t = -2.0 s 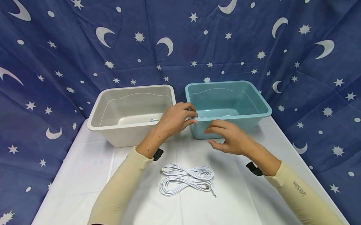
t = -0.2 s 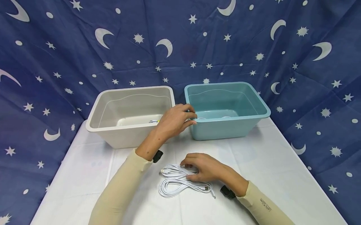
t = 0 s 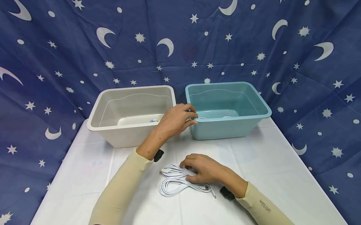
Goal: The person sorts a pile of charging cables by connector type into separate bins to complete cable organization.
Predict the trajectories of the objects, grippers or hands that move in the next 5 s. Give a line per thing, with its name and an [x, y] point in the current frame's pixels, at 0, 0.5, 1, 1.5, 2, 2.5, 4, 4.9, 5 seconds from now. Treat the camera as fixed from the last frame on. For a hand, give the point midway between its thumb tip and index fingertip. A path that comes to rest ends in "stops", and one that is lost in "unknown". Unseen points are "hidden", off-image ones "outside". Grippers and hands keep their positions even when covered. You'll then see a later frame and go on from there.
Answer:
coiled white charging cable: [185, 173] [185, 172] [186, 170] [189, 167] [192, 164] [199, 156] [221, 111] hidden hidden
right hand: [183, 173] [184, 171] [186, 169] [190, 166] [193, 163] [199, 155] [223, 111] [222, 106] [223, 107]

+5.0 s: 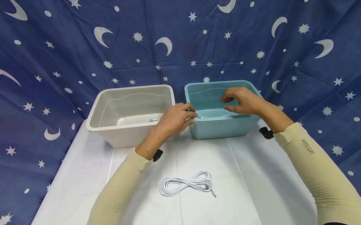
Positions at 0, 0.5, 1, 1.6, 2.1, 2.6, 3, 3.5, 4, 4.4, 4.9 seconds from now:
right hand: [222, 106] [219, 114] [214, 125] [204, 144] [196, 156] [189, 168] [185, 180] [183, 184] [184, 183] [186, 181] [189, 178]

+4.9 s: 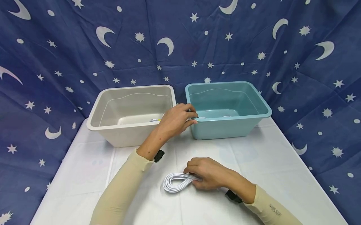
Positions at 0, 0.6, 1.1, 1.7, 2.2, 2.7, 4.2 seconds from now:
coiled white charging cable: [190, 178] [196, 173] [203, 165] [210, 149] [216, 131] [220, 113] [212, 116]
right hand: [189, 178] [196, 172] [202, 164] [209, 149] [215, 132] [221, 114] [218, 108]

